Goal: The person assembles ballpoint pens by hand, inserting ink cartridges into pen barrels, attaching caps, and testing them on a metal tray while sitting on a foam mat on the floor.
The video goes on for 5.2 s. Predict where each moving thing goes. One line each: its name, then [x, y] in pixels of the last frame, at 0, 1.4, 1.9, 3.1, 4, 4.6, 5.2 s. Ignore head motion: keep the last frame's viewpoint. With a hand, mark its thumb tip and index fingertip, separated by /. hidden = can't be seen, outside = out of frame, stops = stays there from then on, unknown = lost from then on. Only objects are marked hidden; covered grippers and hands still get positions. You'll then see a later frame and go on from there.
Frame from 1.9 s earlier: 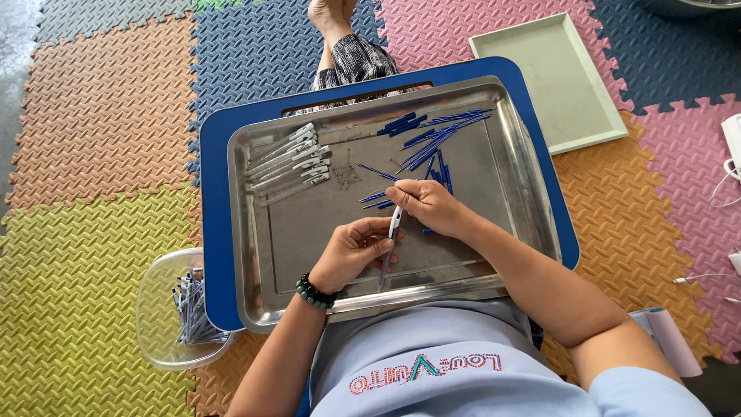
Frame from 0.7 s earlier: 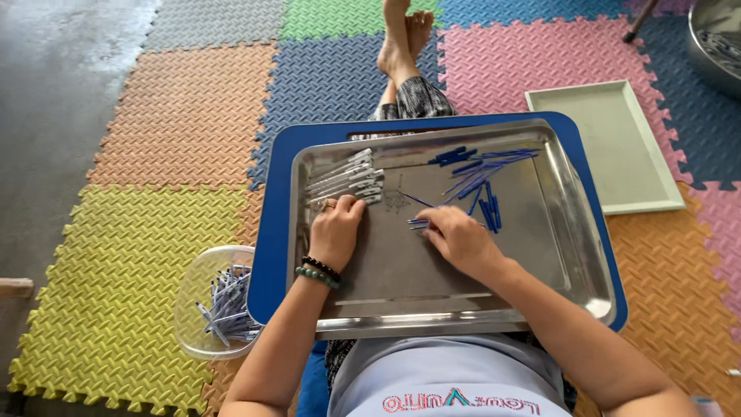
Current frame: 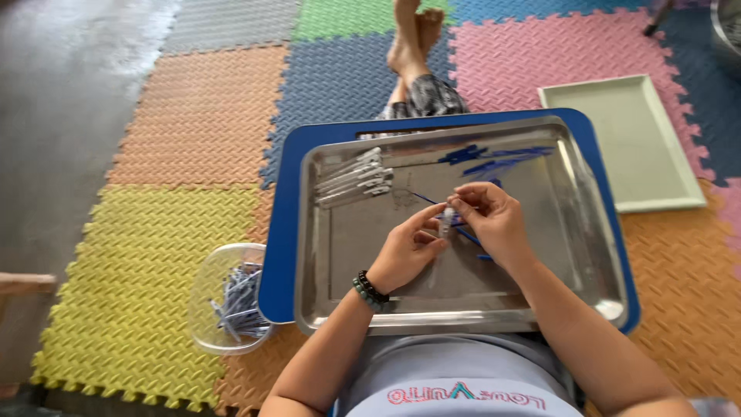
white and clear pen barrel: [443, 235] [432, 248] [430, 249] [436, 270] [436, 274] [437, 256] [436, 257]
thin blue ink cartridge: hidden [452, 213] [453, 208] [473, 213] [469, 219] hidden hidden
left hand: [442, 244]/[441, 205] [435, 246]/[426, 204] [436, 246]/[429, 209] [447, 262]/[452, 234] [447, 263]/[453, 235] [443, 253]/[443, 226] [444, 253]/[445, 227]
right hand: [452, 203]/[457, 192] [468, 219]/[470, 213] [464, 206]/[467, 204] [494, 178]/[499, 177] [482, 185]/[487, 184] [448, 223]/[447, 222] [449, 219]/[449, 219]

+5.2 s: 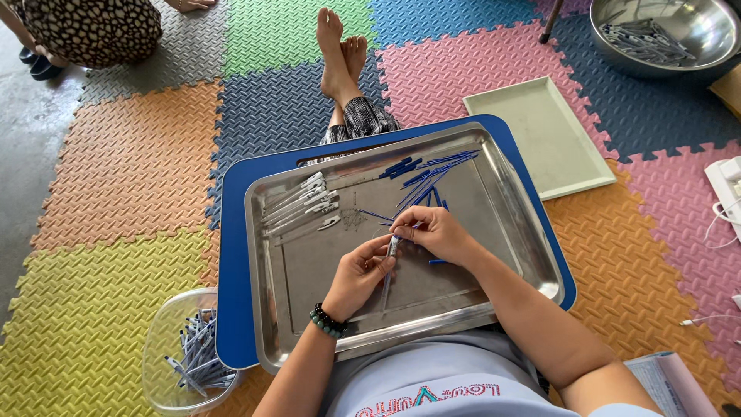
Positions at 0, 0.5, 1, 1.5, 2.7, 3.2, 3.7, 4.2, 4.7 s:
white and clear pen barrel: [389, 266] [384, 262] [377, 258] [383, 262] [391, 267] [394, 257] stops
short blue pen plunger: hidden hidden [398, 238] [393, 237] [402, 217] [410, 214] [410, 220] hidden hidden
left hand: [395, 260]/[393, 236] [388, 252]/[384, 229] [377, 247]/[371, 220] [385, 255]/[377, 227] [399, 266]/[397, 240] [399, 270]/[400, 254] stops
right hand: [393, 228]/[393, 228] [400, 231]/[399, 226] [411, 243]/[412, 239] [402, 238]/[391, 231] [395, 233]/[395, 207] [416, 203]/[409, 197] [413, 206]/[408, 214] [406, 216]/[409, 227] [410, 215]/[413, 233]

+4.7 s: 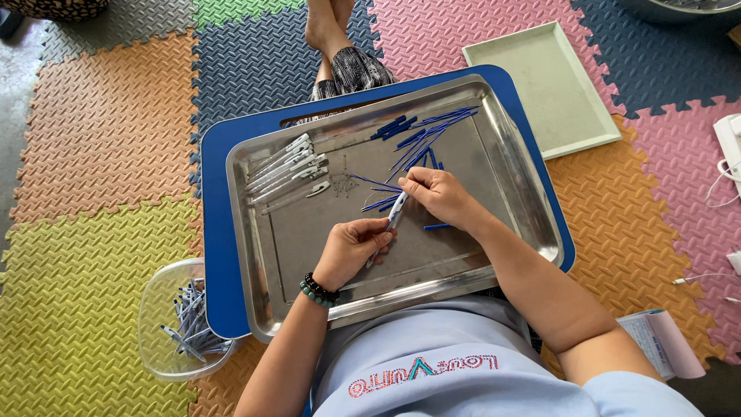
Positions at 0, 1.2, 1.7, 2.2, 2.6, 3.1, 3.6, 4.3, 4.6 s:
white and clear pen barrel: [388, 226] [145, 270] hidden hidden hidden hidden hidden hidden hidden
white and clear pen barrel: [298, 197] [298, 197] [298, 197] [301, 199] [365, 211] [363, 219] [352, 215] stops
thin blue ink cartridge: hidden hidden hidden hidden hidden hidden hidden [390, 183] [384, 169]
left hand: [392, 238]/[392, 223] [156, 289]/[149, 281] [239, 205]/[238, 195] [298, 206]/[301, 195] [368, 220]/[368, 208] [366, 226]/[368, 214] [354, 219]/[357, 208] stops
right hand: [405, 179]/[407, 198] [374, 198]/[380, 197] [349, 190]/[352, 194] [347, 195]/[346, 189] [368, 164]/[366, 155] [368, 177]/[368, 170] [411, 184]/[412, 181] [410, 175]/[414, 175] [411, 161]/[414, 162]

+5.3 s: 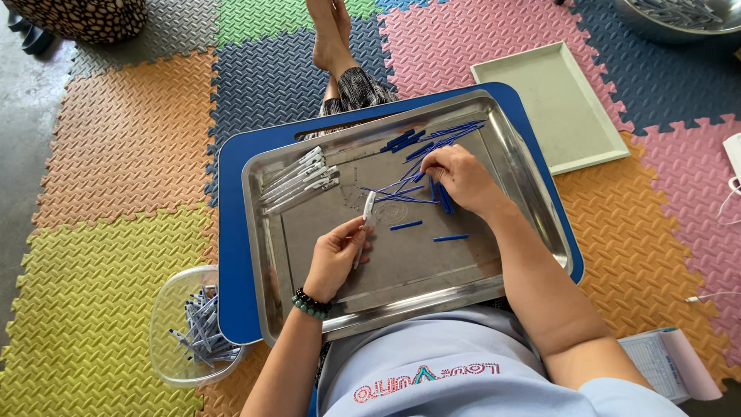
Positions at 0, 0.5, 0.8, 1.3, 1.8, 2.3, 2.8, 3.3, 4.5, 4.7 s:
white and clear pen barrel: [364, 228] [367, 228] [365, 226] [368, 229] [373, 233] [382, 236] [380, 237] [380, 239] hidden hidden
short blue pen plunger: [405, 226] [405, 226] [400, 221] [392, 191] [397, 192] [399, 195] [394, 198] hidden hidden hidden
left hand: [363, 233]/[366, 219] [367, 233]/[370, 218] [364, 231]/[366, 215] [369, 235]/[370, 220] [373, 240]/[375, 225] [383, 245]/[385, 230] [379, 244]/[381, 230] [380, 246]/[383, 231] [187, 267]/[178, 257] [262, 203]/[263, 193]
right hand: [422, 170]/[424, 170] [399, 212]/[396, 204] [401, 210]/[401, 210] [399, 190]/[397, 189] [405, 183]/[401, 181] [400, 184]/[402, 180] [395, 192]/[396, 195] [393, 197]/[395, 201] [369, 215]/[370, 213] [375, 215]/[376, 211]

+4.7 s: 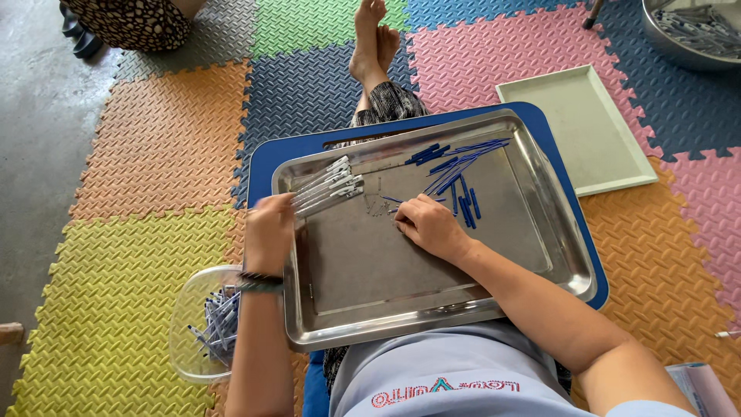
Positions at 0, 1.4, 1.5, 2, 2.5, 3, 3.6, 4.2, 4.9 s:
white and clear pen barrel: [329, 203] [410, 235] [410, 236] [405, 243] [391, 230] [388, 231] [398, 244] [404, 251] [401, 242]
thin blue ink cartridge: hidden hidden hidden hidden [414, 210] [414, 206] [428, 190] [423, 201] hidden
left hand: [290, 207]/[292, 197] [412, 245]/[405, 205] [412, 246]/[405, 206] [406, 245]/[399, 209] [394, 225]/[387, 201] [391, 227]/[384, 203] [404, 241]/[398, 210] [412, 251]/[411, 223] [406, 242]/[402, 214]
right hand: [398, 225]/[399, 221] [410, 201]/[412, 191] [411, 201]/[412, 193] [411, 206]/[408, 204] [428, 212]/[429, 210] [428, 208]/[430, 206] [449, 167]/[443, 166] [428, 187]/[428, 189] [432, 184]/[436, 162]

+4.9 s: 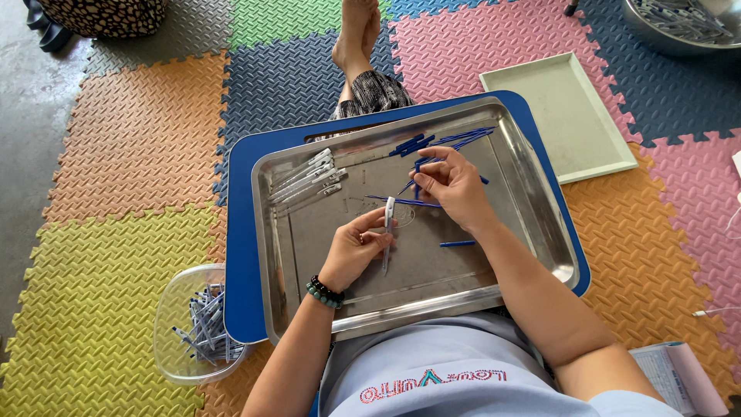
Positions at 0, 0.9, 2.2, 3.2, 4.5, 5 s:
short blue pen plunger: [417, 177] [406, 191] [405, 201] hidden hidden [409, 188]
left hand: [392, 235]/[387, 207] [399, 242]/[396, 214] [398, 241]/[397, 219] [396, 243]/[396, 220] [394, 238]/[395, 214] [397, 238]/[396, 214]
right hand: [415, 176]/[419, 153] [406, 186]/[406, 176] [402, 195]/[407, 194] [401, 199]/[404, 205] [402, 185]/[400, 197] [412, 177]/[407, 181]

